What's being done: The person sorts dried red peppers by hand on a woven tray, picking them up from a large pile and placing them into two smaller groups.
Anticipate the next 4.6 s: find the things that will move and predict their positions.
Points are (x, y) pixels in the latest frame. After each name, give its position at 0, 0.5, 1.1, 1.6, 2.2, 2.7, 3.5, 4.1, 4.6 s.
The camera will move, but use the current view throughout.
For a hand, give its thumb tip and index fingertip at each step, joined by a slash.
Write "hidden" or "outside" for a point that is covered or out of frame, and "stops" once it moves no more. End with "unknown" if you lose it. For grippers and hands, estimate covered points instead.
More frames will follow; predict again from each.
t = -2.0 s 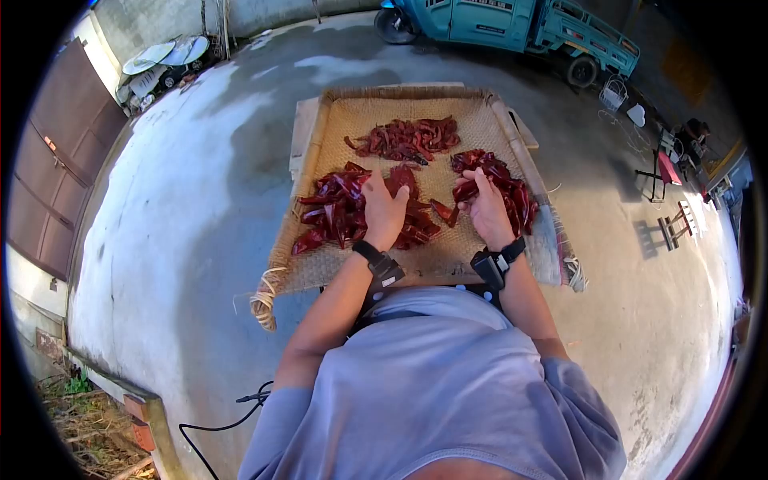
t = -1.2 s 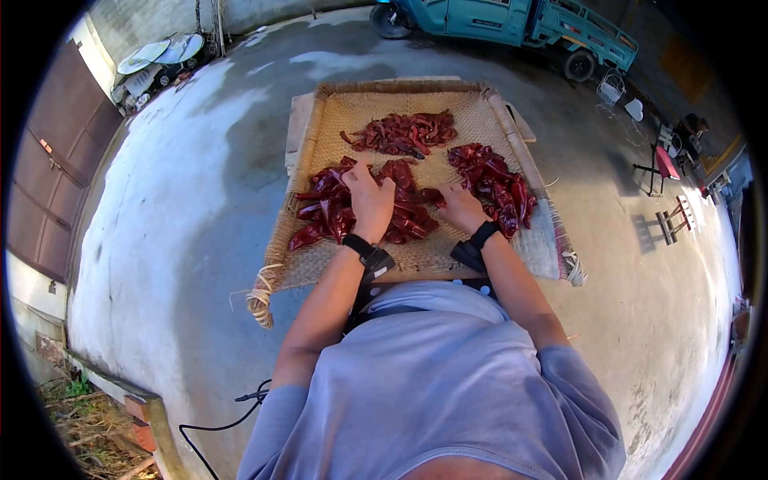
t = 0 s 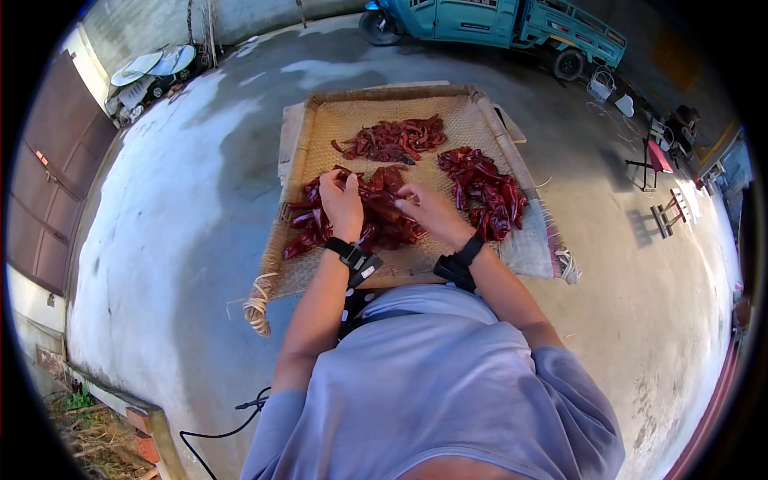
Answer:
left hand: (354, 180)/(339, 172) (387, 192)/(387, 176) (358, 186)/(341, 176) (409, 188)/(406, 177) (337, 181)/(322, 174) (390, 189)/(390, 181) (385, 199)/(385, 179) (363, 193)/(351, 169) (387, 206)/(385, 193)
right hand: (403, 204)/(408, 194) (451, 194)/(452, 189) (484, 174)/(487, 162) (429, 192)/(427, 188) (447, 189)/(444, 180) (430, 184)/(432, 172) (436, 212)/(431, 200) (496, 218)/(502, 197) (477, 192)/(486, 187)

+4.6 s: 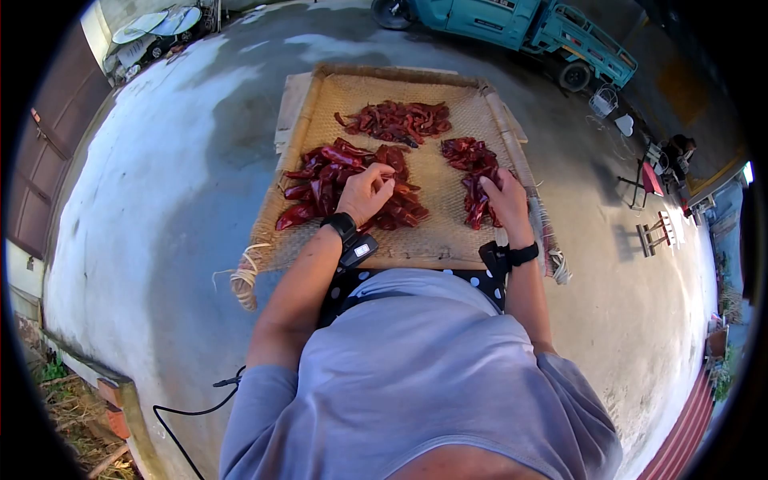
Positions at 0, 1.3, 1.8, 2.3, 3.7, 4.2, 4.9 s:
dried red pepper: hidden (487, 186) (401, 176) hidden hidden hidden hidden
dried red pepper: hidden hidden hidden (472, 185) (423, 186) hidden hidden
left hand: (392, 184)/(391, 171) (369, 167)/(363, 151) (391, 180)/(388, 169) (365, 162)/(347, 139) (375, 168)/(370, 146) (378, 168)/(374, 158) (379, 178)/(385, 155)
right hand: (483, 183)/(491, 179) (488, 194)/(493, 180) (404, 187)/(406, 173) (473, 198)/(481, 189) (426, 174)/(424, 170) (427, 183)/(429, 169) (454, 188)/(461, 174)

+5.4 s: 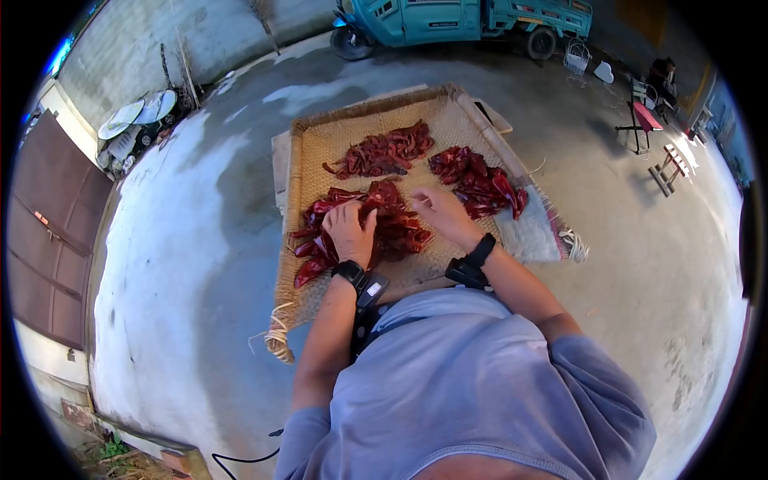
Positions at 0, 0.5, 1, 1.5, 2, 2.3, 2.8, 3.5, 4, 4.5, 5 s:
dark red dried pepper: hidden (457, 201) (388, 212) hidden hidden hidden hidden hidden hidden hidden hidden
glossy dried red pepper: hidden hidden hidden hidden (469, 175) (385, 207) hidden hidden hidden hidden hidden
left hand: (374, 213)/(361, 202) (359, 210)/(350, 192) (383, 216)/(374, 199) (349, 207)/(344, 196) (356, 206)/(347, 192) (375, 211)/(373, 192) (374, 217)/(371, 202) (379, 221)/(372, 204) (381, 220)/(374, 205) (382, 219)/(373, 203) (378, 217)/(368, 196)
right hand: (415, 207)/(415, 197) (465, 209)/(464, 197) (388, 220)/(387, 211) (495, 195)/(494, 177) (471, 181)/(474, 173) (388, 213)/(387, 210) (422, 195)/(420, 179) (433, 168)/(438, 149) (448, 180)/(450, 174) (459, 191)/(462, 180) (461, 161)/(459, 158)

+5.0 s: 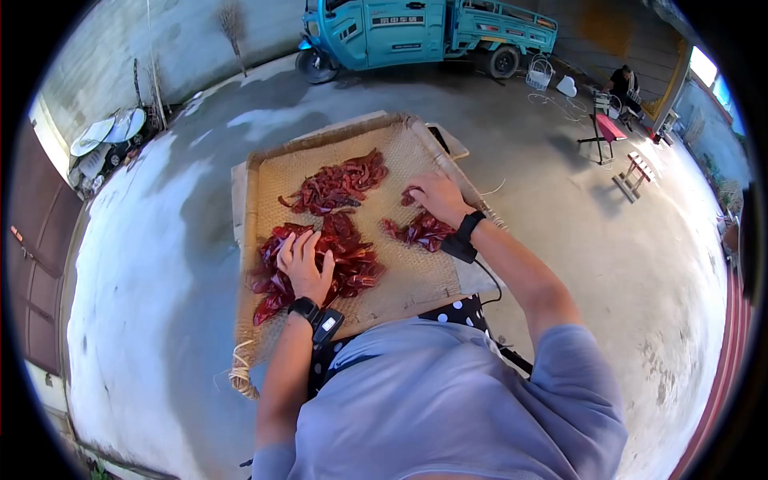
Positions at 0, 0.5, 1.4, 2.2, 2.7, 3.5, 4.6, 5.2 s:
small dried red pepper: (409, 196) (330, 238) hidden hidden hidden hidden hidden hidden
slender dried red pepper: hidden (408, 199) (408, 199) (408, 203) (359, 201) hidden hidden hidden
left hand: (329, 254)/(318, 234) (332, 259)/(330, 245) (327, 252)/(322, 234) (316, 249)/(310, 240) (321, 250)/(316, 235) (316, 259)/(314, 246) (325, 255)/(321, 233) (306, 247)/(289, 237)
right hand: (411, 194)/(410, 191) (336, 245)/(339, 237) (357, 233)/(353, 230) (418, 199)/(408, 195) (377, 205)/(369, 198) (353, 224)/(351, 222) (355, 228)/(355, 214) (408, 219)/(402, 202)

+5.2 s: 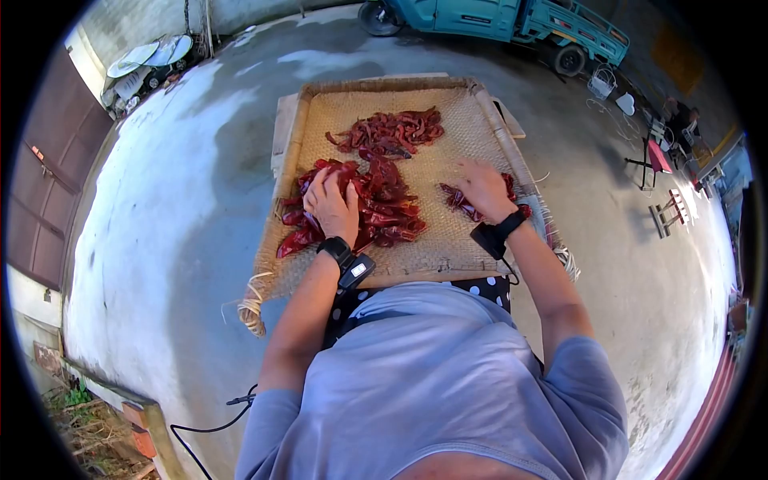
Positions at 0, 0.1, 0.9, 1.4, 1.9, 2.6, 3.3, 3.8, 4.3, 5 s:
large dried red pepper: hidden hidden (410, 184) (386, 196) hidden hidden hidden hidden hidden hidden
dark red dried pepper: hidden hidden hidden hidden hidden hidden (490, 178) (413, 175) hidden hidden
left hand: (351, 185)/(336, 172) (345, 183)/(322, 167) (377, 198)/(375, 172) (364, 199)/(369, 179) (364, 195)/(361, 171) (377, 200)/(378, 171) (362, 192)/(352, 168) (373, 196)/(373, 167) (349, 194)/(346, 164) (374, 195)/(368, 166)
right hand: (461, 182)/(459, 163) (484, 182)/(483, 170) (424, 179)/(415, 170) (402, 193)/(394, 185) (494, 200)/(488, 188) (399, 180)/(395, 175) (505, 180)/(504, 174) (418, 182)/(423, 178) (445, 190)/(443, 172) (453, 164)/(451, 157)

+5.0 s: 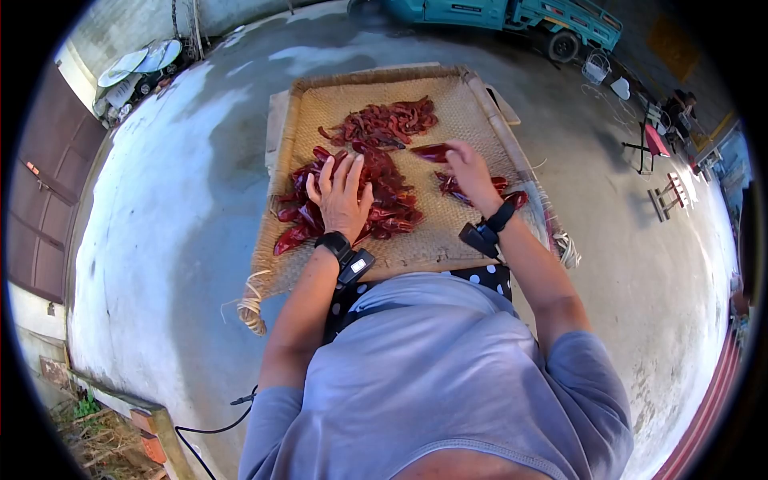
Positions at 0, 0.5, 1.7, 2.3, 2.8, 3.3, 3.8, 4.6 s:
long glossy dried red pepper: (432, 152) (345, 155) hidden hidden hidden hidden hidden hidden
thin dried red pepper: hidden hidden hidden hidden hidden (446, 148) (395, 174) hidden
left hand: (368, 188)/(360, 158) (345, 185)/(340, 154) (348, 183)/(344, 159) (349, 184)/(346, 161) (355, 182)/(346, 163) (359, 182)/(351, 163) (386, 170)/(381, 162) (353, 169)/(343, 151)
right hand: (447, 153)/(445, 146) (413, 178)/(411, 162) (416, 182)/(415, 167) (432, 175)/(428, 171) (459, 174)/(457, 156) (444, 154)/(443, 149) (407, 180)/(397, 174) (434, 173)/(440, 156)

